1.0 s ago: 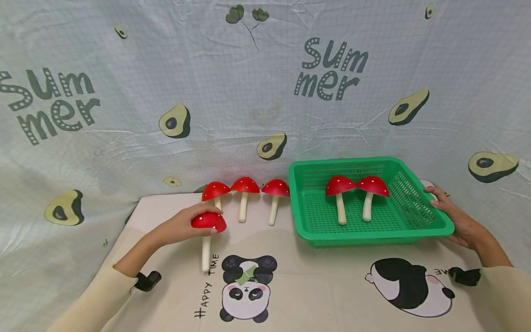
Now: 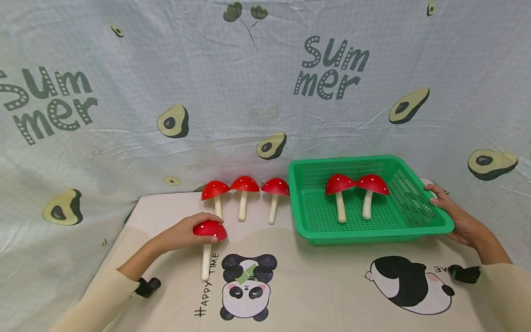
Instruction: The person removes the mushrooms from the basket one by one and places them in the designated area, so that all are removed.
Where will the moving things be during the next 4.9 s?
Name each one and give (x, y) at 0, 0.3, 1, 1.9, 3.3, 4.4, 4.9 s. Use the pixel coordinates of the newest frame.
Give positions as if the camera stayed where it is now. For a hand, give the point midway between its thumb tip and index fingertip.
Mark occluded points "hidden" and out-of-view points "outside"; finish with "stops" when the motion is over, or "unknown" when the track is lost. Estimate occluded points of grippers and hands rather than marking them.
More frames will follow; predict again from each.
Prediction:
left hand: (216, 231) (217, 231) (217, 230) (218, 230) (230, 209) (283, 194) (300, 192)

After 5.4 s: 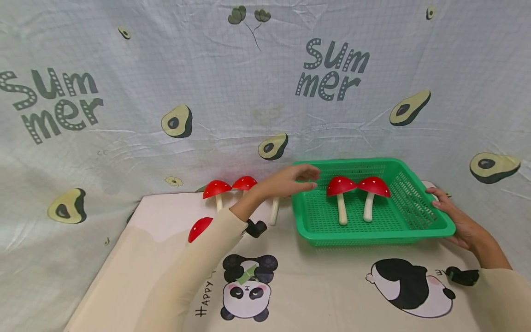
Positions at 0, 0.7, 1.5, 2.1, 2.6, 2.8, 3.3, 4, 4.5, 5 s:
red-capped toy mushroom: (340, 190) (340, 190) (340, 190) (342, 190) (340, 190) (340, 190) (338, 185) (343, 178) (341, 176) (342, 173)
left hand: (315, 180) (330, 167) (337, 173) (344, 184) (344, 185) (345, 186) (346, 181) (352, 170) stops

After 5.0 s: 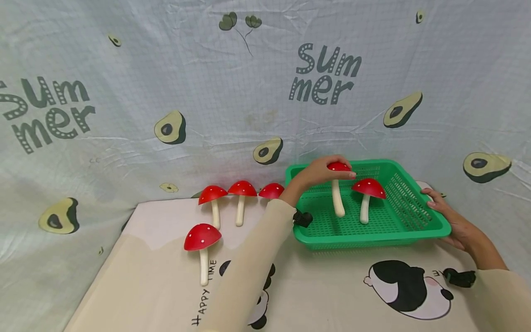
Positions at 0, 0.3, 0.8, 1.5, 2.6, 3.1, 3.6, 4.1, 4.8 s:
red-capped toy mushroom: (336, 177) (336, 177) (337, 173) (338, 175) (314, 178) (308, 179) (306, 181) (301, 186) (282, 196)
left hand: (349, 173) (347, 172) (347, 166) (347, 168) (324, 171) (317, 173) (315, 175) (310, 179) (291, 193)

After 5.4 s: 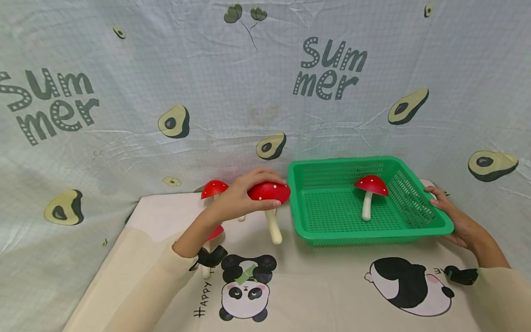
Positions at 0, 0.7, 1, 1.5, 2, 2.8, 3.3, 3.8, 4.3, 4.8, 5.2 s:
red-capped toy mushroom: (269, 199) (254, 203) (251, 204) (246, 209) (244, 209) (237, 216) (240, 219) (240, 224) (240, 225) stops
left hand: (278, 195) (265, 201) (263, 201) (257, 205) (250, 205) (245, 210) (247, 214) (246, 220) (246, 222) (246, 225) (247, 226)

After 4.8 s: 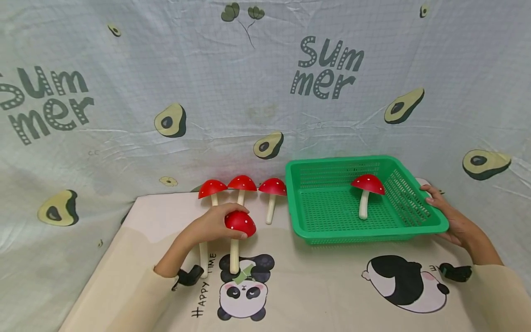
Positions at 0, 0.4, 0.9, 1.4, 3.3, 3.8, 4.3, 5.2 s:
left hand: (244, 225) (245, 226) (245, 225) (253, 213) (332, 176) (336, 174) (344, 173) (359, 178)

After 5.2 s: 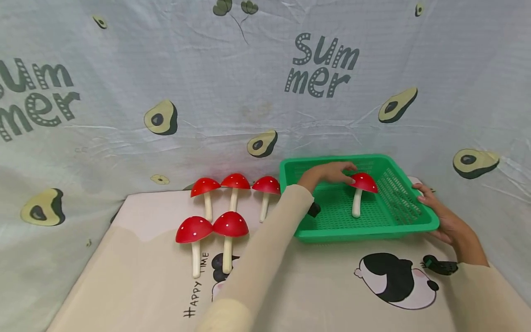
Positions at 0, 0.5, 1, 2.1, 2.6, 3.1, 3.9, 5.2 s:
red-capped toy mushroom: (361, 186) (361, 187) (358, 197) (349, 181) (342, 175) (336, 170) (327, 172) (308, 177)
left hand: (353, 176) (363, 181) (361, 191) (355, 175) (350, 172) (348, 169) (337, 170) (319, 174)

